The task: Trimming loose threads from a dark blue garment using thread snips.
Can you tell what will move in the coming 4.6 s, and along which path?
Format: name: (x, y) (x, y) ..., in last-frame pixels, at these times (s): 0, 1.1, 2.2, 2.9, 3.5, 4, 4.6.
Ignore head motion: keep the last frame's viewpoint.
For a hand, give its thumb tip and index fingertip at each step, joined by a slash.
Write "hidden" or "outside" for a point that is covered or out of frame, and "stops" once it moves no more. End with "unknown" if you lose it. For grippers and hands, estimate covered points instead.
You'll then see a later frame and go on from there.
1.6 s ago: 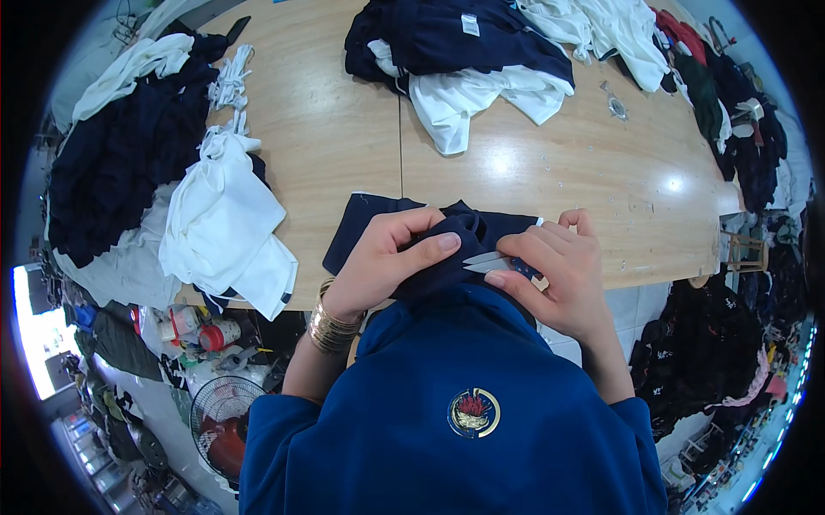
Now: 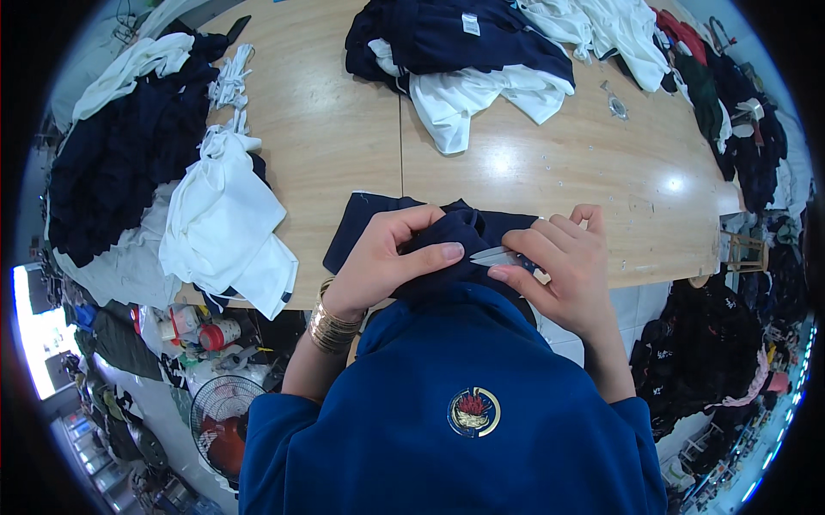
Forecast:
blue-handled thread snips: (512, 259) (524, 247) (518, 242) (515, 244) (522, 250) stops
left hand: (458, 248)/(459, 243) (455, 247)/(462, 230) (458, 248)/(463, 228) (458, 248)/(465, 223) (457, 254)/(463, 229) stops

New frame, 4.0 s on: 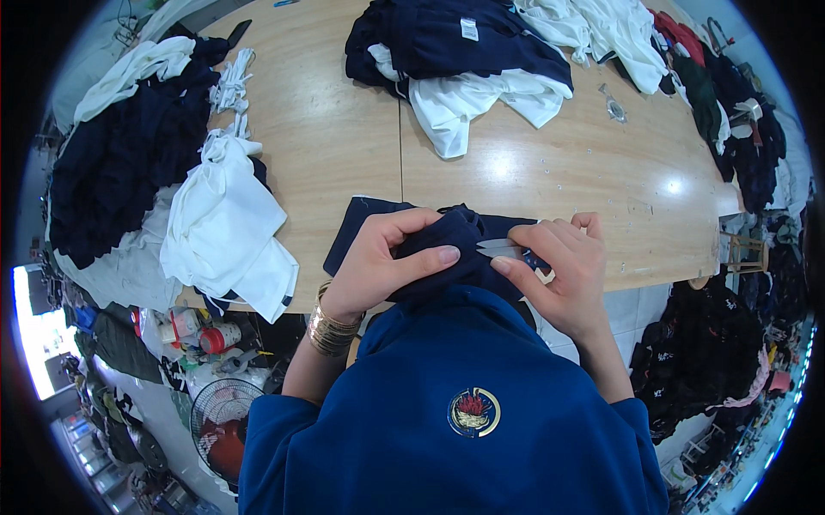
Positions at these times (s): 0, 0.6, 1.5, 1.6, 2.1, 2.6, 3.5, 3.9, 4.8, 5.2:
blue-handled thread snips: (518, 252) (518, 253) (516, 247) (515, 247) (520, 243) (535, 274) (507, 256) (514, 255) stops
right hand: (499, 261)/(518, 246) (495, 261)/(518, 248) (497, 257)/(517, 242) (495, 257)/(515, 242) (498, 255)/(517, 241) (504, 256)/(500, 246) (492, 266)/(504, 249) (497, 266)/(509, 247) (497, 263)/(508, 242) (496, 267)/(508, 249)

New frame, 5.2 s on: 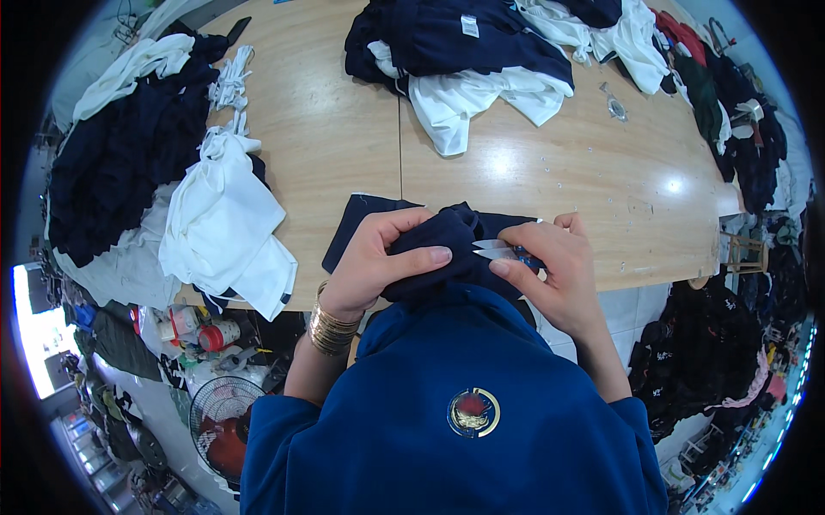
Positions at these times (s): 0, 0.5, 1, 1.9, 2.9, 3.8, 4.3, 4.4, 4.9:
dark blue garment with drawstring: (445, 248) (445, 247) (445, 248) (445, 251) (447, 247) (453, 250) (494, 241) (493, 237) (484, 237)
blue-handled thread snips: (513, 252) (508, 253) (511, 255) (529, 239) (528, 274) (620, 219) (676, 193) (670, 193) (663, 197)
left hand: (446, 253)/(455, 235) (447, 256)/(457, 236) (449, 256)/(454, 239) (440, 231)/(455, 230) (483, 291)/(494, 250) (453, 280)/(460, 265) (402, 252)/(402, 245) (399, 249)/(402, 242) (411, 257)/(419, 249)
right hand: (495, 265)/(508, 248) (491, 269)/(505, 247) (492, 265)/(508, 249) (506, 257)/(515, 233) (496, 249)/(500, 234) (575, 212)/(576, 200) (650, 183)/(649, 188) (643, 184)/(644, 191) (635, 191)/(636, 187)

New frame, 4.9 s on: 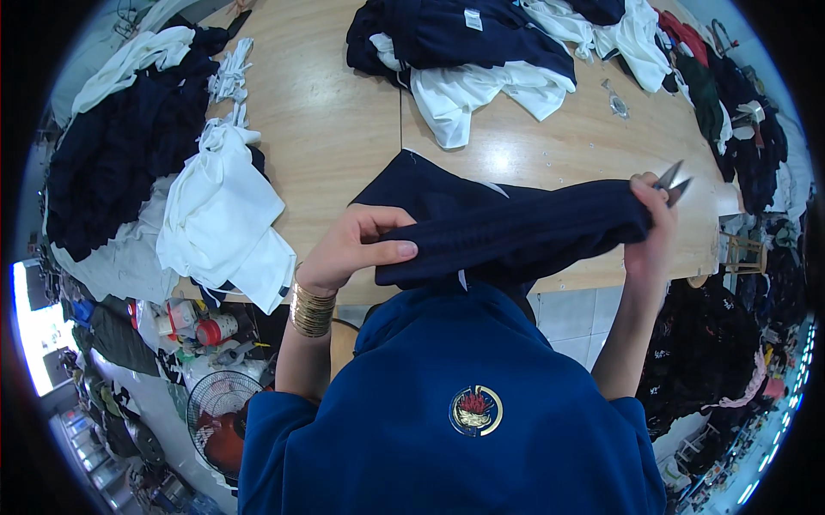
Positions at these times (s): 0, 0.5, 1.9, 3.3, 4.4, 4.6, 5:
dark blue garment with drawstring: (487, 229) (451, 232) (453, 229) (452, 227) (451, 224) stops
blue-handled thread snips: (665, 192) (506, 257) (582, 206) (588, 191) (522, 241) stops
left hand: (413, 249)/(420, 241) (434, 259)/(440, 248) (438, 262)/(450, 214) (434, 262)/(434, 240) (465, 265)/(468, 229) (465, 265)/(467, 228) (459, 245)/(463, 228)
right hand: (638, 185)/(639, 182) (483, 272)/(470, 247) (562, 174)/(545, 157) (543, 200)/(553, 192) (501, 254)/(502, 203) (500, 252)/(499, 204) (500, 255)/(516, 212)

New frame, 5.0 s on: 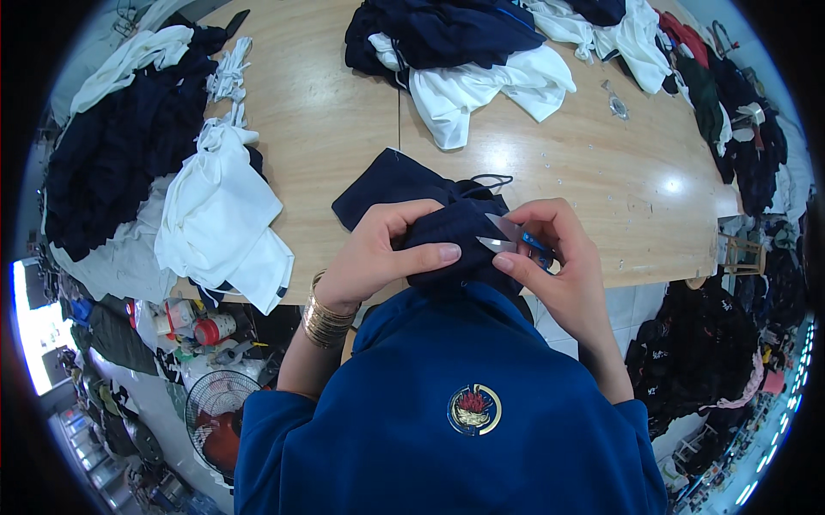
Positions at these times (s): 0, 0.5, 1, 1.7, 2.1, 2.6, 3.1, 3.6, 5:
blue-handled thread snips: (521, 242) (531, 246) (524, 250) (519, 252) (519, 252) (521, 249) (543, 298) (533, 257) (522, 245)
right hand: (498, 260)/(515, 216) (509, 261)/(531, 230) (504, 262)/(527, 240) (502, 264)/(524, 245) (501, 262)/(524, 246) (505, 263)/(527, 240) (500, 278)/(493, 256) (496, 266)/(509, 219) (496, 259)/(522, 238)

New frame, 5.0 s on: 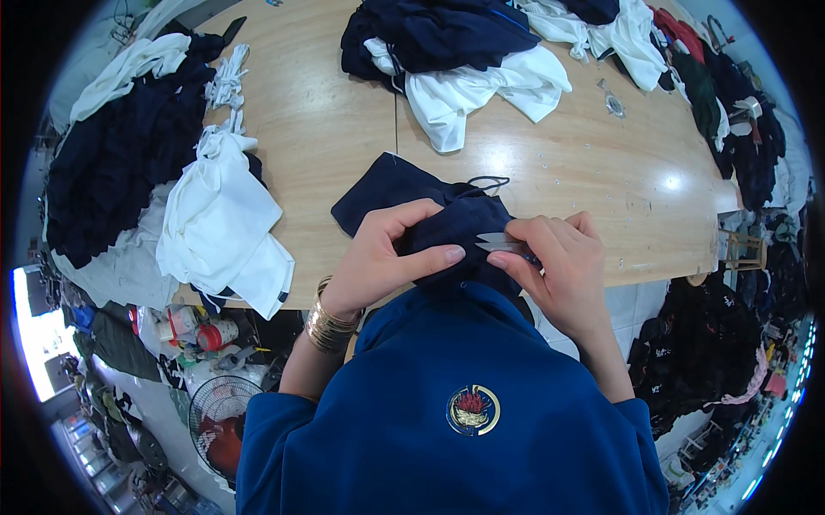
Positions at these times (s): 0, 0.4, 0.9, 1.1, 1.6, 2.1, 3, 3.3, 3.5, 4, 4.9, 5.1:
blue-handled thread snips: (517, 246) (519, 245) (517, 244) (517, 243) (515, 245) (517, 247) (514, 249) (513, 249) (513, 249) (526, 245) (551, 257) (530, 274)
left hand: (460, 256)/(458, 232) (462, 256)/(459, 232) (461, 260)/(458, 228) (461, 260)/(457, 230) (457, 262)/(456, 232) (456, 243)/(457, 230) (457, 248)/(456, 234) (459, 249)/(457, 235) (460, 251)/(459, 236) (456, 241)/(463, 236) (452, 242)/(452, 242) (455, 247)/(451, 247)
right hand: (492, 260)/(517, 239) (495, 255)/(518, 238) (492, 255)/(515, 238) (491, 253)/(512, 236) (492, 252)/(511, 239) (494, 254)/(517, 242) (493, 258)/(516, 243) (492, 258)/(514, 245) (491, 258)/(514, 247) (495, 260)/(515, 241) (513, 248)/(508, 231) (490, 275)/(492, 254)

